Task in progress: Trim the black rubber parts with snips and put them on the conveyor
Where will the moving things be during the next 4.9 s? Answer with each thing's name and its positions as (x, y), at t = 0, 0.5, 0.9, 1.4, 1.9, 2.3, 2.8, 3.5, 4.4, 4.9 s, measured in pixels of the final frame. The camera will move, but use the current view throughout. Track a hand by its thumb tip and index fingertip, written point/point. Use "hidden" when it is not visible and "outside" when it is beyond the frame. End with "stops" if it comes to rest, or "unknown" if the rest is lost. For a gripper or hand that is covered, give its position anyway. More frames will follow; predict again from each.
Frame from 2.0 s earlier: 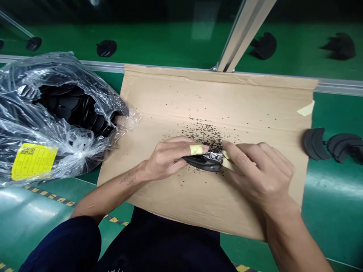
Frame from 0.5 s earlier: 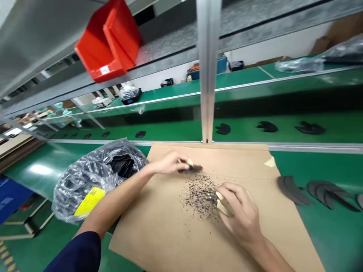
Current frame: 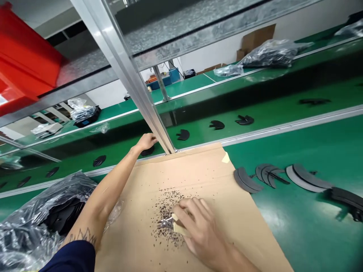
snips with yellow handles: (172, 223) (185, 207) (177, 212) (175, 209) (174, 207) (172, 214) (171, 215) (172, 238) (168, 251) (167, 248)
assembled black rubber oval: (147, 151) (130, 159) (106, 170) stops
curved black rubber part: (183, 134) (174, 162) (159, 212) (162, 226) (161, 239) (163, 251) (162, 245) (156, 234) (152, 242) (152, 240)
flat black oval piece: hidden hidden hidden hidden (119, 223) (158, 231) (158, 235) (151, 233) (147, 241) (146, 240)
left hand: (161, 140)/(159, 142) (162, 137)/(161, 138) (146, 209)/(150, 211) (72, 201)/(69, 208) (99, 224)/(112, 212) (155, 225)/(160, 209) (156, 230)/(161, 212) (153, 239)/(156, 218) (150, 249)/(152, 227) (152, 248)/(156, 227)
right hand: (186, 217)/(174, 213) (186, 206)/(180, 200) (164, 216)/(165, 197) (161, 216)/(168, 208) (158, 221)/(169, 212) (156, 226)/(166, 218) (156, 223)/(165, 217) (164, 233)/(158, 231) (162, 237)/(156, 238) (161, 239)/(154, 237)

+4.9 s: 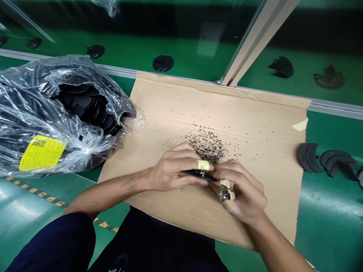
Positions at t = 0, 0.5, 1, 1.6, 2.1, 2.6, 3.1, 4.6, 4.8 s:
snips with yellow handles: (226, 192) (224, 167) (221, 169) (221, 166) (220, 178) (235, 166) (225, 170) (240, 178) (238, 170)
curved black rubber part: (200, 175) (198, 161) (200, 163) (204, 167) (214, 172) (215, 169) (214, 170) (221, 194) (222, 155)
flat black oval piece: (198, 174) (197, 161) (198, 162) (203, 167) (213, 171) (213, 168) (213, 170) (220, 193) (222, 154)
left hand: (211, 186)/(215, 169) (204, 170)/(208, 159) (205, 174)/(212, 159) (203, 167)/(209, 158) (204, 170)/(209, 164) (198, 164)/(210, 157) (199, 167)/(215, 160) (205, 154)/(215, 167) (207, 129)/(206, 133)
right hand: (210, 178)/(212, 177) (220, 164)/(218, 158) (218, 166)/(215, 161) (223, 161)/(220, 157) (216, 169)/(214, 169) (233, 160)/(230, 157) (226, 163)/(223, 158) (226, 167)/(227, 169) (238, 164)/(233, 160)

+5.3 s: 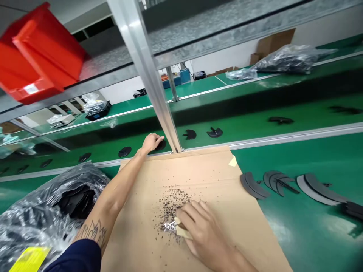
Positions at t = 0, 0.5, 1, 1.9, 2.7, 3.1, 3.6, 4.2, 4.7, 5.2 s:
snips with yellow handles: (176, 227) (184, 220) (184, 205) (186, 206) (181, 212) (180, 213) (180, 214) (178, 234) (177, 243) (176, 241)
curved black rubber part: (159, 146) (149, 148) (133, 152) stops
flat black oval piece: (159, 146) (149, 148) (132, 152) stops
curved black rubber part: (190, 134) (180, 161) (156, 225) (165, 224) (159, 235) (157, 231) (157, 231) (152, 223) (152, 229) (151, 230)
flat black oval piece: hidden hidden hidden (92, 188) (163, 217) (162, 219) (163, 220) (157, 222) (156, 229) (156, 230)
right hand: (185, 220)/(178, 220) (191, 214)/(182, 213) (171, 208)/(170, 193) (173, 206)/(175, 202) (166, 216)/(171, 213) (164, 217)/(173, 215) (163, 219)/(174, 218) (171, 225)/(163, 225) (171, 231)/(160, 229) (171, 230)/(162, 230)

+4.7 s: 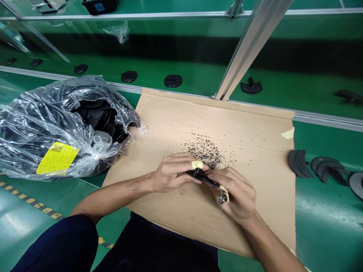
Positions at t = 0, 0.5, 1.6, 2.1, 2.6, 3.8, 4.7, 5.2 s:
snips with yellow handles: (223, 196) (223, 194) (223, 191) (226, 186) (229, 199) (218, 177) (221, 172) (219, 181)
curved black rubber part: (202, 178) (202, 179) (197, 193) (194, 190) (199, 184) (199, 173) (192, 168) (199, 175)
flat black oval piece: (201, 176) (200, 177) (194, 191) (192, 189) (197, 184) (198, 172) (191, 167) (197, 174)
left hand: (204, 181)/(213, 168) (203, 181)/(213, 168) (203, 190)/(202, 186) (203, 184)/(200, 181) (202, 183)/(208, 181) (200, 178)/(208, 167) (198, 172)/(206, 157) (197, 173)/(203, 167)
right hand: (212, 181)/(205, 178) (213, 181)/(207, 179) (209, 183)/(206, 183) (205, 182)/(206, 182) (207, 184)/(212, 187) (216, 170)/(211, 169) (216, 168)/(212, 165) (211, 173)/(208, 172)

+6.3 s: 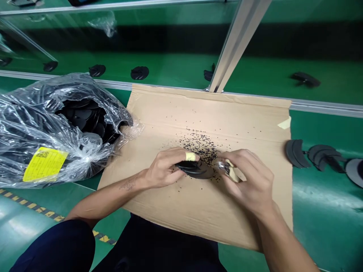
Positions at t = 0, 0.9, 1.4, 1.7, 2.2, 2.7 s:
snips with yellow handles: (229, 168) (214, 173) (215, 172) (214, 166) (229, 170) (222, 171)
curved black rubber part: (196, 170) (197, 176) (196, 173) (198, 170) (196, 161) (189, 150)
flat black oval piece: (194, 168) (196, 175) (194, 172) (196, 170) (195, 160) (187, 150)
left hand: (187, 163)/(201, 159) (190, 171)/(203, 166) (194, 175)/(201, 164) (194, 171)/(204, 160) (196, 165)/(195, 159) (189, 142)/(188, 143)
right hand: (219, 163)/(215, 159) (216, 162)/(208, 161) (217, 163)/(209, 163) (219, 159)/(212, 153) (209, 166)/(211, 161) (214, 166)/(213, 162)

